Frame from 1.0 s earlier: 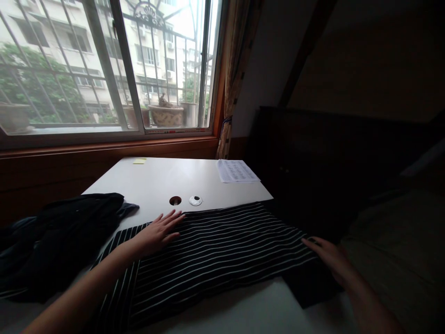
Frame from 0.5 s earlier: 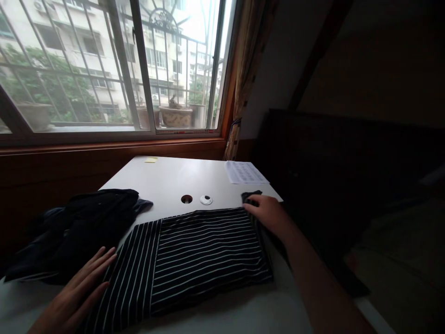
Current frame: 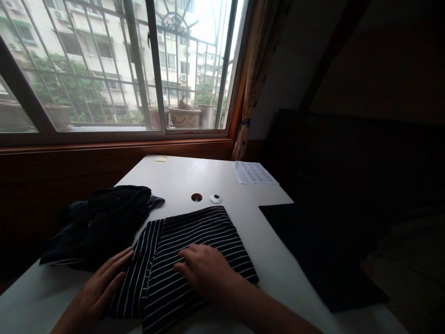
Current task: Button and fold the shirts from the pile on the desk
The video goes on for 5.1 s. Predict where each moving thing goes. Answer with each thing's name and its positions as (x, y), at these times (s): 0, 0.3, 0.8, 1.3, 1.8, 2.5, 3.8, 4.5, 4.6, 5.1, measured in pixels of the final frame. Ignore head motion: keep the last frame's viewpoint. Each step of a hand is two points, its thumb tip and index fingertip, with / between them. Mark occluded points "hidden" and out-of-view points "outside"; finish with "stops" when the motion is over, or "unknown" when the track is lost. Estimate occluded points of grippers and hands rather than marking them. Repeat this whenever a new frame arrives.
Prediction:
black shirt with white stripes: (182, 260) (184, 263) (217, 263) (225, 261) (224, 262) (223, 263) (212, 263) (261, 235) (261, 234) (269, 237)
left hand: (120, 276)/(132, 254) (120, 276)/(130, 252) (158, 272)/(166, 255) (204, 232)/(203, 225) (200, 228)/(200, 228) (200, 222)/(197, 219) (186, 211)/(185, 208) (270, 153)/(271, 152) (272, 153)/(274, 152) (292, 171)/(295, 168)
right hand: (178, 271)/(181, 262) (233, 243)/(230, 225) (267, 231)/(264, 218) outside/(241, 311) (238, 321)/(234, 323) (230, 319)/(224, 310) (238, 292)/(227, 287) (384, 197)/(392, 190) (383, 198)/(390, 192) (378, 226)/(381, 225)

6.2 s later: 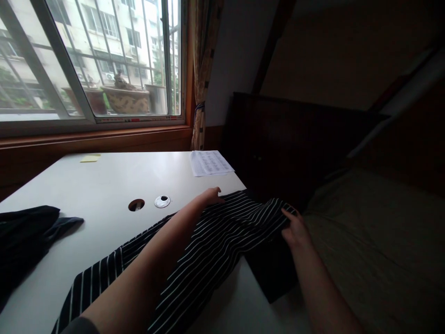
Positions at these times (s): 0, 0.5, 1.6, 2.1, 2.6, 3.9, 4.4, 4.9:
black shirt with white stripes: (205, 246) (214, 237) (210, 227) (144, 285) (118, 323) (128, 310) (121, 326) (120, 326)
left hand: (223, 199)/(221, 195) (221, 193)/(220, 192) (201, 156)/(209, 129) (85, 248)/(99, 224) (104, 264)/(103, 255) outside unknown
right hand: (281, 209)/(286, 206) (286, 202)/(292, 197) (291, 168)/(304, 153) outside (170, 329)/(161, 300) (222, 259)/(209, 254) (217, 263)/(204, 258) (214, 295)/(205, 296)

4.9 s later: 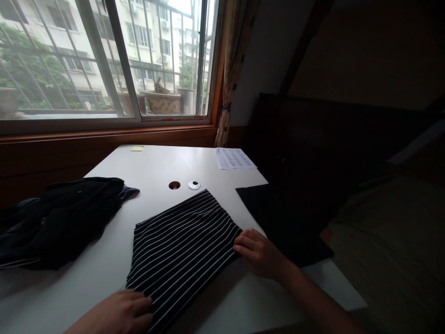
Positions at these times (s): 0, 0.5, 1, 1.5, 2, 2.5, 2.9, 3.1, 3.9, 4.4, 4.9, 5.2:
black shirt with white stripes: (181, 249) (183, 257) (192, 247) (193, 246) (186, 248) (188, 245) (188, 245) (188, 245) (188, 237) (201, 246) (213, 252) (220, 258)
left hand: (156, 324)/(149, 325) (208, 202)/(210, 196) (214, 191)/(212, 188) (208, 188)/(211, 189) (222, 211)/(225, 203) (195, 189)/(199, 181) (200, 230)/(209, 215) (194, 218)/(201, 205) (191, 306)/(210, 274) (181, 224)/(184, 211) (182, 260)/(184, 247) (182, 204)/(181, 202)
right hand: (242, 252)/(234, 251) (221, 237)/(216, 222) (250, 243)/(249, 238) (260, 244)/(250, 244) (227, 237)/(223, 221) (241, 250)/(233, 232) (215, 287)/(203, 253) (204, 310)/(190, 277) (236, 240)/(225, 231) (237, 215)/(247, 203) (233, 200)/(238, 192) (225, 197)/(225, 195)

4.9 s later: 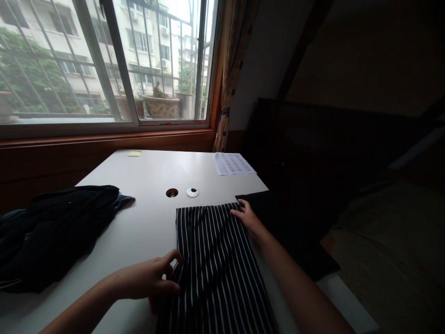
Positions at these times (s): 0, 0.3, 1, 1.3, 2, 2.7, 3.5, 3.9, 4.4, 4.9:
black shirt with white stripes: (212, 269) (219, 276) (217, 269) (227, 269) (277, 228) (277, 231) (288, 233) (288, 235) (283, 234) (283, 234)
left hand: (177, 280)/(181, 264) (179, 214)/(178, 211) (178, 225)/(176, 214) (192, 227)/(191, 212) (239, 193)/(229, 183) (255, 242)/(253, 225) (270, 250)/(272, 243) (267, 241)/(267, 244) (254, 205)/(249, 194) (248, 204)/(238, 193)
right hand: (232, 209)/(237, 200) (225, 206)/(225, 203) (231, 218)/(234, 207) (248, 237)/(245, 215) (287, 201)/(286, 189) (300, 235)/(300, 222) (319, 241)/(317, 229) (327, 249)/(319, 233) (260, 199)/(257, 191) (274, 198)/(274, 190)

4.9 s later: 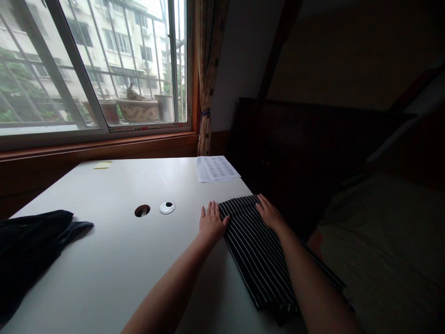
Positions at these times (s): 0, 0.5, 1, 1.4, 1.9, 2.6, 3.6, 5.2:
black shirt with small logo: (26, 246) (26, 246) (26, 246) (26, 246) (26, 246) (26, 246) (26, 246) outside
left hand: (229, 216)/(218, 204) (228, 217)/(217, 204) (263, 247)/(256, 224) (239, 222)/(231, 207) (229, 219)/(219, 205) (228, 220)/(216, 206) (219, 224)/(210, 210) outside
right hand: (258, 204)/(257, 196) (276, 216)/(275, 205) (271, 267)/(265, 244) (282, 295)/(275, 267) (230, 213)/(228, 203) (252, 198)/(254, 193) (302, 268)/(302, 246) (200, 305)/(191, 280)

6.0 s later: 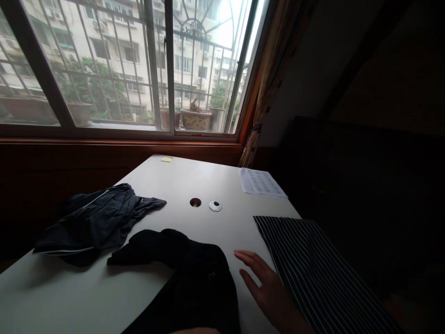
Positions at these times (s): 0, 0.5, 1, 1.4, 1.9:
black shirt with small logo: (152, 251) (186, 284) (183, 281) (171, 275) (211, 253)
right hand: (244, 271)/(234, 255) (202, 263)/(187, 247) (208, 271)/(192, 238) (220, 247)/(212, 244) unknown

